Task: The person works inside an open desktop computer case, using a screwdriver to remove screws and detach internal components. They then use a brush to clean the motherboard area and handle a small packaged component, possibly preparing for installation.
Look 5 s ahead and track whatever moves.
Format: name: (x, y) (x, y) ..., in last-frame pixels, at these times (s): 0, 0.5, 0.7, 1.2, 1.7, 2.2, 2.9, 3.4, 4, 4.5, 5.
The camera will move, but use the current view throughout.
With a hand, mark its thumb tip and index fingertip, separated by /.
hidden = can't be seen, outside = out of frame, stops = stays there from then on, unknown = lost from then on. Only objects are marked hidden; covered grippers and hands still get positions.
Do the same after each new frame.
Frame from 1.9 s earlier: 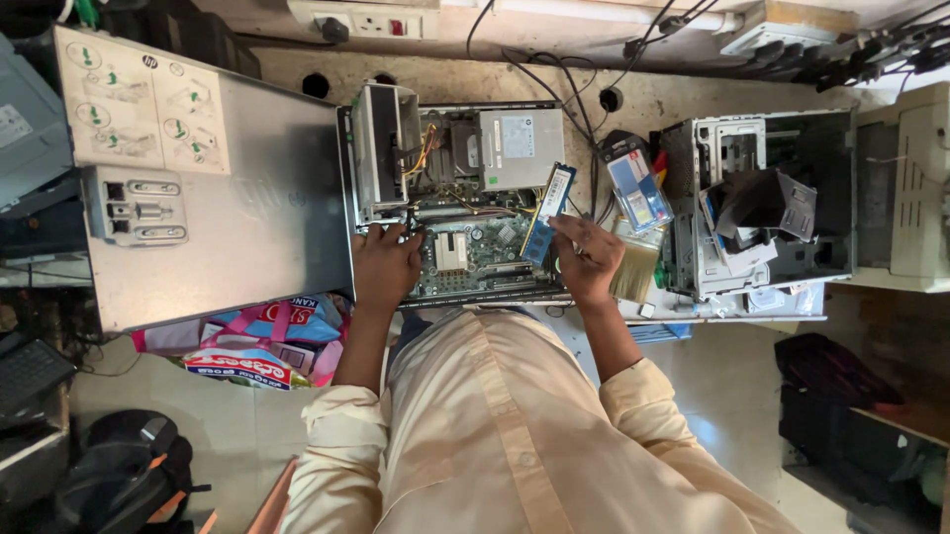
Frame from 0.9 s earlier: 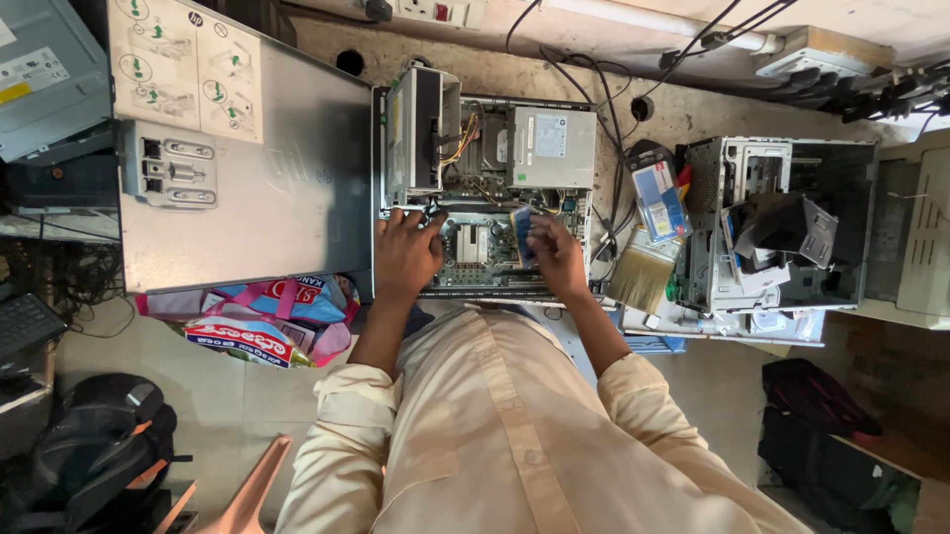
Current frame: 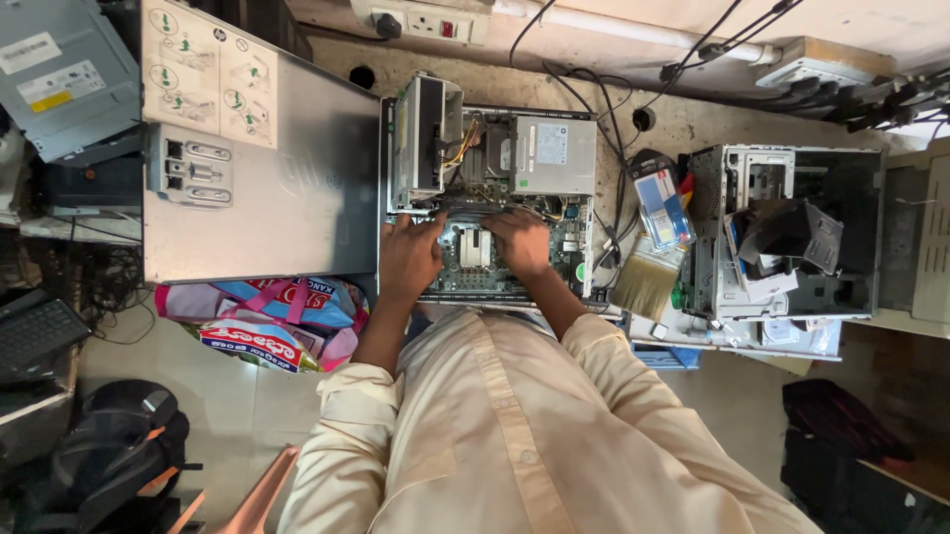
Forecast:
right hand: (494, 228)/(484, 223) (494, 230)/(482, 220) (498, 228)/(485, 219) (497, 228)/(483, 220) (496, 228)/(483, 222) (495, 229)/(483, 222) (496, 229)/(483, 222) (503, 228)/(491, 219) (526, 240)/(521, 228) stops

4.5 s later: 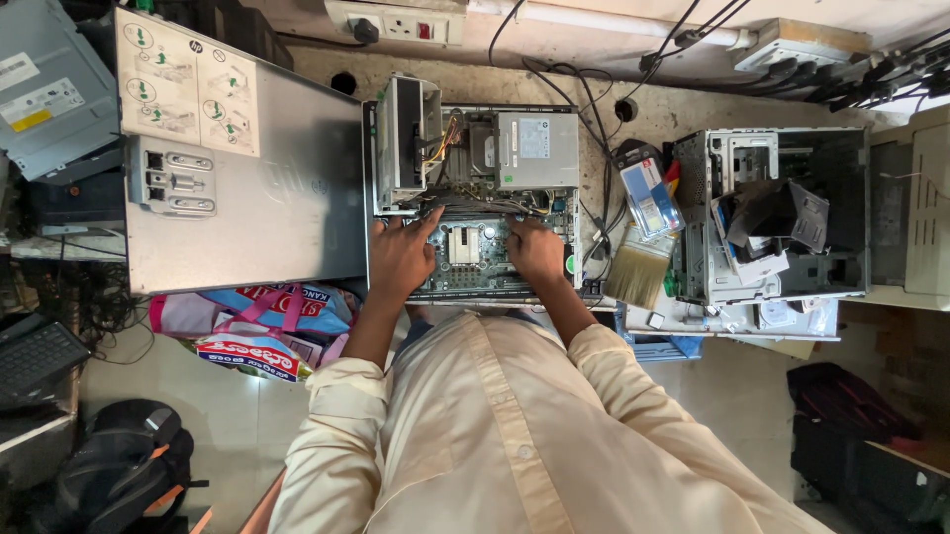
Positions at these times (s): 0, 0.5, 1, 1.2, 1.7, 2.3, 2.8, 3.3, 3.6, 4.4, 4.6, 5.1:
left hand: (426, 247)/(439, 204) (425, 246)/(440, 203) (426, 247)/(441, 204) (426, 248)/(441, 204) (433, 256)/(435, 242) (428, 243)/(422, 229) (431, 243)/(426, 228) (432, 240)/(429, 219) stops

